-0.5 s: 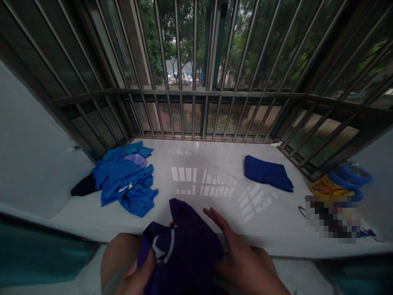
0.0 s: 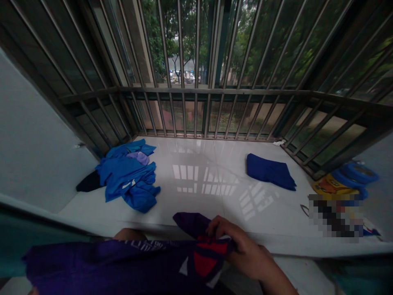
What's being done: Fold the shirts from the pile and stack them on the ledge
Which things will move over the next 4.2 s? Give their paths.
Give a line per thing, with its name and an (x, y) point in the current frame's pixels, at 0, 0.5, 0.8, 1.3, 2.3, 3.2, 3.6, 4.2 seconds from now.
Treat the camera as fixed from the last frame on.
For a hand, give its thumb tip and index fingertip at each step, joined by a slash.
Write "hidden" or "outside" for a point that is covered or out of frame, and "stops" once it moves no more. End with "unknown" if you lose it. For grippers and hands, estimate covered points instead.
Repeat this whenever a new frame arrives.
purple jersey with red-striped sleeve: (135, 264) (188, 241) (215, 249) (231, 256) (210, 229) (212, 207) (208, 207) (211, 210)
right hand: (215, 249)/(215, 249) (222, 221)/(211, 220) (232, 222)/(219, 230) (275, 238)/(255, 234) (298, 203)/(288, 202) (262, 193)/(263, 187) (215, 192)/(218, 182) (216, 192)/(219, 183)

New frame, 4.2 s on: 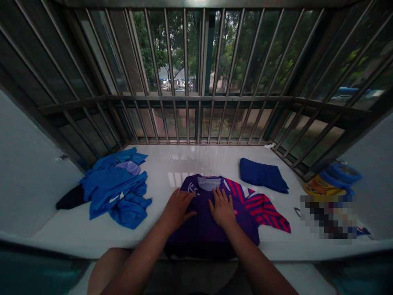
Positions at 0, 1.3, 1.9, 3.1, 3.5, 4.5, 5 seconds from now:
purple jersey with red-striped sleeve: (206, 220) (205, 214) (206, 215) (204, 217) (205, 217) (203, 213) (198, 212)
left hand: (190, 206)/(192, 193) (162, 216)/(168, 219) (158, 223)/(164, 227) (160, 237)/(152, 238) (143, 239)/(144, 238) (183, 188)/(182, 178) (185, 183)/(187, 178)
right hand: (210, 200)/(213, 190) (197, 233)/(193, 232) (203, 231)/(201, 218) (198, 228)/(190, 220) (204, 223)/(196, 216) (224, 186)/(225, 179) (249, 193)/(249, 195)

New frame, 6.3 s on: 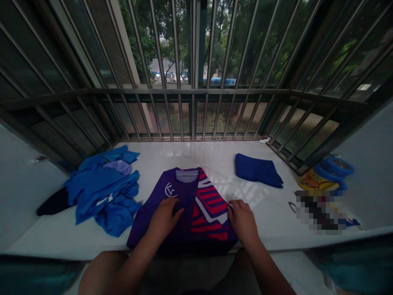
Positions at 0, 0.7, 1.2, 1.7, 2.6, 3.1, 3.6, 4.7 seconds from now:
purple jersey with red-striped sleeve: (186, 211) (185, 213) (185, 214) (183, 214) (187, 213) (190, 209) (191, 210) (194, 220)
left hand: (181, 210)/(180, 202) (171, 226)/(174, 222) (149, 217)/(155, 206) (139, 216)/(150, 209) (180, 188)/(179, 178) (179, 175)/(180, 171) (181, 162)/(180, 163) (183, 203)/(182, 190)
right hand: (228, 208)/(227, 204) (186, 216)/(189, 205) (189, 222)/(188, 209) (191, 220)/(187, 212) (196, 210)/(198, 195) (202, 189)/(202, 183) unknown

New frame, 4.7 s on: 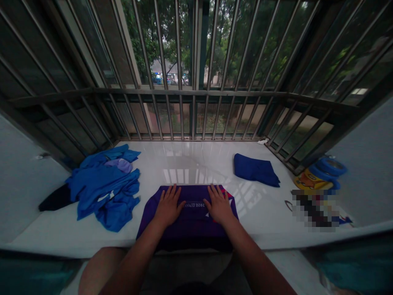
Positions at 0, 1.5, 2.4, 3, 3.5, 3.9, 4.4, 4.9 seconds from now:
purple jersey with red-striped sleeve: (193, 218) (195, 214) (197, 216) (194, 202) (195, 199) (194, 201) (194, 203) (195, 206)
left hand: (183, 201)/(181, 189) (158, 225)/(164, 221) (137, 249)/(152, 236) (148, 220)/(157, 214) (161, 205)/(163, 207) (164, 206)/(167, 201) (161, 205)/(165, 204) (161, 231)/(162, 221)
right hand: (204, 200)/(207, 188) (237, 220)/(231, 215) (255, 240)/(240, 226) (234, 217)/(231, 203) (227, 199)/(223, 199) (227, 200)/(223, 200) (231, 200)/(226, 199) (232, 210)/(239, 207)

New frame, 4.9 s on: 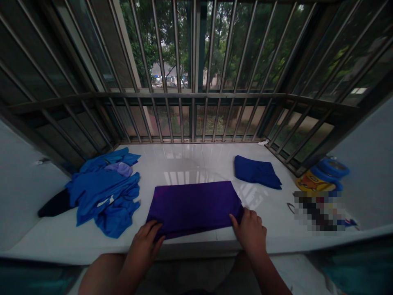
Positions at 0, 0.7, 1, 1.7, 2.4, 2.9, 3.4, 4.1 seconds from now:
purple jersey with red-striped sleeve: (195, 209) (197, 209) (193, 208) (192, 216) (189, 221) (195, 207) (200, 201) (208, 216)
left hand: (161, 235)/(163, 224) (172, 238)/(176, 225) (166, 241)/(171, 235) (165, 235)/(173, 223) (160, 239)/(169, 237) (177, 180)/(178, 183) (193, 196)/(197, 189) (175, 214)/(171, 219)
right hand: (233, 212)/(241, 210) (204, 192)/(204, 192) (168, 226)/(168, 214) (211, 239)/(208, 233) (203, 238)/(195, 230) (205, 182)/(200, 179) (208, 165)/(208, 169) (251, 216)/(252, 218)

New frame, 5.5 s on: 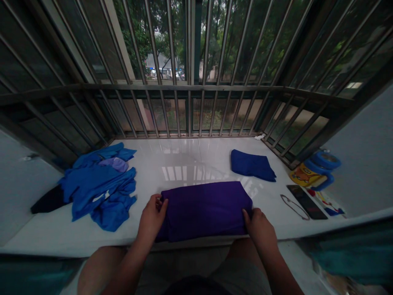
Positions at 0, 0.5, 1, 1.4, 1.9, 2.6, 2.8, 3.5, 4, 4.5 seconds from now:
purple jersey with red-striped sleeve: (205, 211) (205, 211) (200, 211) (204, 194) (200, 201) (181, 204) (180, 203) (191, 215) (208, 209) (247, 141)
left hand: (166, 201)/(161, 196) (167, 201)/(167, 192) (166, 224)/(167, 212) (178, 203)/(177, 191) (163, 199)/(167, 197) (169, 184)/(167, 179) (165, 185)/(166, 184) (161, 239)/(173, 231) (194, 199)/(192, 204) (234, 150)/(236, 147)
right hand: (246, 209)/(251, 213) (251, 208)/(251, 213) (242, 215)/(249, 215) (243, 189)/(246, 190) (240, 190)/(242, 195) (148, 239)/(155, 212) (159, 236)/(156, 224) (206, 231)/(199, 225) (231, 197)/(224, 195) (271, 142)/(264, 142)

